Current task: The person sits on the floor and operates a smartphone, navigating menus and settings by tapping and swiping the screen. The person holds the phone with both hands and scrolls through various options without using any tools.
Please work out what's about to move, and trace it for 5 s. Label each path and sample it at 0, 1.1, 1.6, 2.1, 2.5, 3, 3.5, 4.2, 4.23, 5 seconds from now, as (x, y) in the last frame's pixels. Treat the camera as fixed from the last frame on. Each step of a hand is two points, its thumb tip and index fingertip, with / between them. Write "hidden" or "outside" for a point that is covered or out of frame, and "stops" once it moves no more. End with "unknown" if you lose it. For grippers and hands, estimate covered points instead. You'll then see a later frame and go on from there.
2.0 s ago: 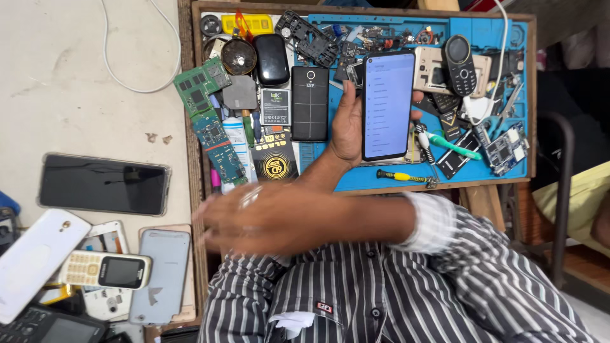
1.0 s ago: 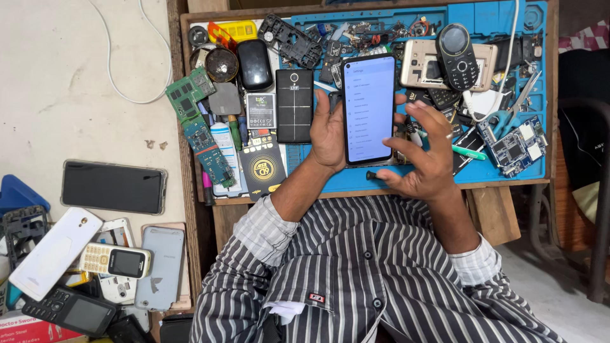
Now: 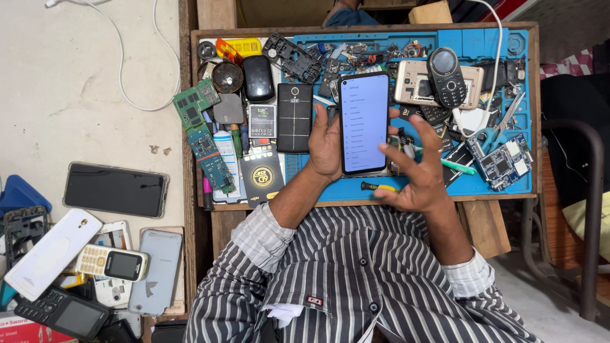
right hand: (372, 194)/(381, 146) (381, 174)/(381, 162) (391, 155)/(376, 144) (387, 149)/(380, 137) (402, 127)/(388, 107) (396, 134)/(388, 120) (358, 158)/(377, 99) (374, 137)/(387, 109) (379, 136)/(388, 110) (360, 163)/(370, 127)

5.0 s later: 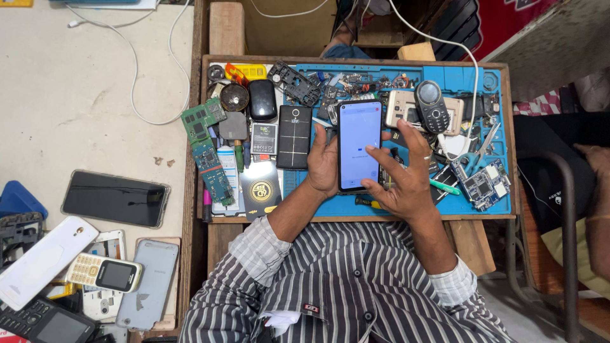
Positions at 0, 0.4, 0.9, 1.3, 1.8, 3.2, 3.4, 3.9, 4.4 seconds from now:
right hand: (358, 180)/(368, 148) (350, 172)/(363, 132) (355, 164)/(374, 122) (394, 151)/(390, 145) (387, 154)/(383, 143) (390, 156)/(395, 156) (391, 168)/(387, 164) (380, 174)/(374, 164) (383, 173)/(376, 162)

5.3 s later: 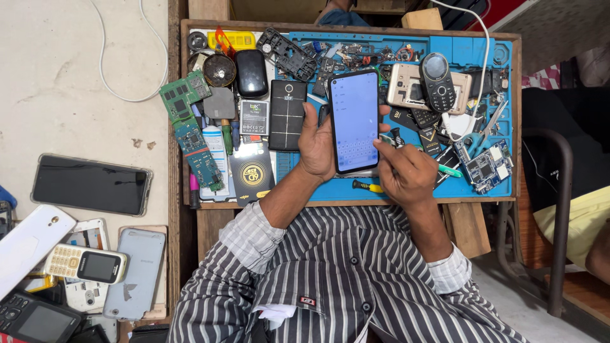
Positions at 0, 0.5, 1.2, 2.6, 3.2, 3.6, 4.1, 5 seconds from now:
left hand: (300, 103)/(371, 94) (302, 105)/(373, 96) (303, 105)/(372, 96) (307, 104)/(377, 98) (308, 105)/(371, 108) (301, 105)/(371, 98) (305, 104)/(373, 98) (305, 103)/(369, 101)
right hand: (385, 154)/(377, 140) (384, 157)/(379, 146) (373, 156)/(365, 144) (358, 179)/(369, 126) (380, 176)/(376, 108) (389, 187)/(375, 126) (384, 186)/(372, 129) (371, 170)/(370, 108)

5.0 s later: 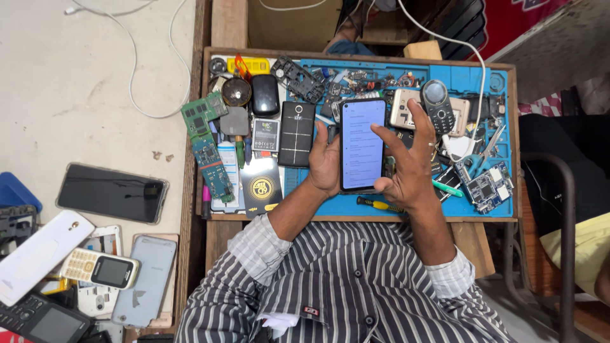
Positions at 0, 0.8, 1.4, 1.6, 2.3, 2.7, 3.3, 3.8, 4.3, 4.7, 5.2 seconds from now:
right hand: (376, 183)/(375, 127) (359, 183)/(362, 115) (395, 166)/(399, 159) (394, 169)/(403, 173) (390, 176)/(385, 165) (385, 172)/(380, 163) (383, 174)/(378, 164) (383, 187)/(375, 184) (360, 188)/(378, 153) (363, 183)/(377, 155) (383, 173)/(381, 168)

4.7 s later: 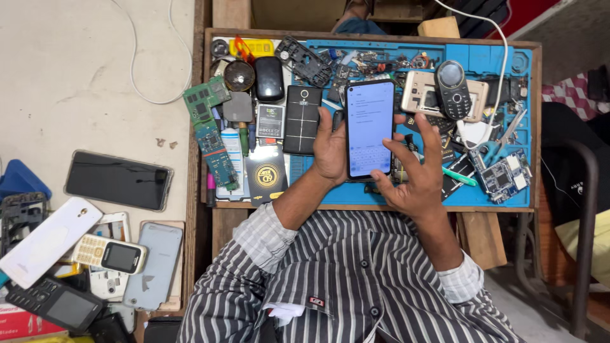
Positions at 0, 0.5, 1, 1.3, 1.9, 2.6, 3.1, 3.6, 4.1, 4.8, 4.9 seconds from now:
left hand: (317, 108)/(386, 100) (315, 107)/(386, 101) (320, 109)/(386, 102) (321, 108)/(387, 104) (350, 124)/(388, 109) (327, 105)/(384, 107) stops
right hand: (373, 169)/(388, 141) (393, 160)/(392, 154) (365, 174)/(384, 119) (459, 257)/(490, 181) (479, 335)/outside (407, 141)/(396, 119) (370, 169)/(392, 118) (364, 191)/(379, 119) (380, 205)/(393, 122) (390, 182)/(408, 117) (388, 180)/(406, 118)

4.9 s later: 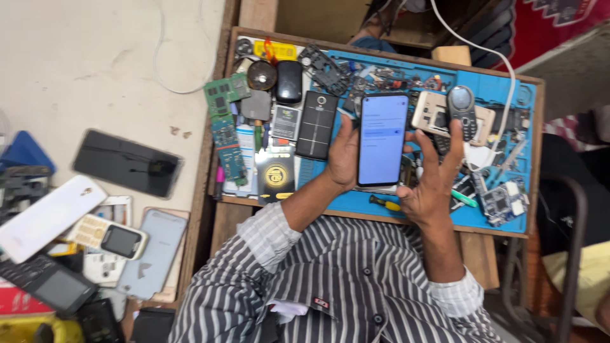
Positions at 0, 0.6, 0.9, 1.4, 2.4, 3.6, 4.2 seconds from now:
right hand: (398, 190)/(420, 133) (393, 188)/(421, 129) (385, 191)/(408, 130) (396, 196)/(420, 130) (417, 189)/(429, 141) (420, 191)/(424, 146) (419, 192)/(423, 147)

